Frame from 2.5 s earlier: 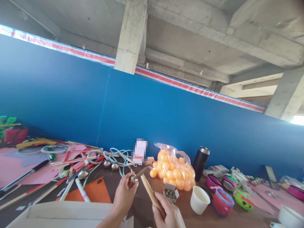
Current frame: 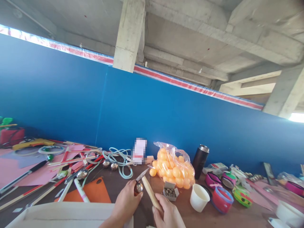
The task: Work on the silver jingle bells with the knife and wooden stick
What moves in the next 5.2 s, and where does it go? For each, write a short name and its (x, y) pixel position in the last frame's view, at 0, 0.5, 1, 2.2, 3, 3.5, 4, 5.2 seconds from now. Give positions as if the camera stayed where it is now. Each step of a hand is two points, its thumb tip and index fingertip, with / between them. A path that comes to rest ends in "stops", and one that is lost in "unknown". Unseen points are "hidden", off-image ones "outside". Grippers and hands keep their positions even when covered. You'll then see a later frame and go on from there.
silver jingle bell: (139, 188) (139, 189) (139, 189) (139, 189) (140, 188) (136, 183) stops
left hand: (139, 193)/(139, 188) (139, 193)/(139, 189) (139, 194)/(139, 189) (139, 193)/(139, 188) (139, 193)/(139, 187) (135, 186)/(135, 177) (136, 186)/(136, 177) (138, 187)/(136, 178)

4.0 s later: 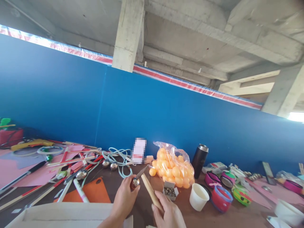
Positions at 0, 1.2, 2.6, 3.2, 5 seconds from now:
silver jingle bell: (135, 182) (137, 183) (138, 185) (139, 186) (139, 189)
left hand: (136, 186)/(136, 177) (137, 187)/(136, 178) (138, 188)/(138, 184) (139, 190)/(138, 186) (138, 193)/(138, 190)

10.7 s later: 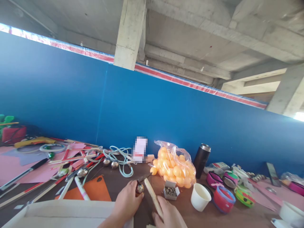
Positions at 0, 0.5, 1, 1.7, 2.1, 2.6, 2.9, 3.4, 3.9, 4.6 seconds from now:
silver jingle bell: (140, 189) (140, 189) (140, 189) (139, 184) (135, 180) (134, 178) (134, 177) (134, 177) (134, 177) (132, 175)
wooden-handled hammer: (153, 196) (153, 196) (153, 196) (153, 191) (152, 191) (152, 188) (153, 186) (152, 189) (153, 188) (150, 191)
left hand: (140, 194)/(139, 189) (140, 193)/(139, 188) (139, 193)/(138, 189) (140, 189)/(139, 181) (137, 181)/(136, 175) (137, 180)/(135, 173) (137, 180)/(135, 172) (138, 179)/(134, 172) (137, 178)/(134, 172) (137, 176)/(133, 172)
right hand: (159, 215)/(154, 204) (159, 215)/(154, 204) (159, 215)/(154, 205) (158, 204)/(155, 192) (160, 204)/(156, 187) (161, 202)/(156, 185) (162, 201)/(158, 185) (160, 200)/(157, 186) (159, 200)/(156, 185) (157, 200)/(154, 187)

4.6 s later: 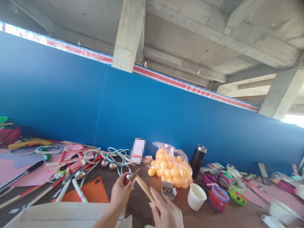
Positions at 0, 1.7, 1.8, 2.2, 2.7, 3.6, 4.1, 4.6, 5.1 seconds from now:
silver jingle bell: (130, 177) (129, 176) (130, 177) (131, 178) (131, 178) (131, 179) (134, 181) stops
wooden-handled hammer: (147, 192) hidden hidden (150, 208) stops
left hand: (135, 177)/(131, 173) (133, 176)/(129, 172) (134, 176)/(130, 173) (135, 177)/(131, 174) (134, 177)/(132, 174) (135, 181)/(132, 175) (137, 184)/(134, 176) stops

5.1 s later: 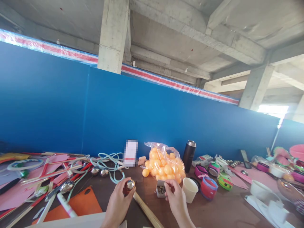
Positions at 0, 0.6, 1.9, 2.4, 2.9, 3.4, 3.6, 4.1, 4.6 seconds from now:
silver jingle bell: (130, 185) (135, 188) (142, 196) (143, 198) stops
left hand: (133, 188)/(131, 180) (139, 191)/(137, 181) (141, 204)/(146, 188) (141, 206)/(148, 190) stops
right hand: (166, 182)/(165, 184) (155, 188)/(155, 190) (149, 194)/(148, 197) (149, 195)/(149, 199) stops

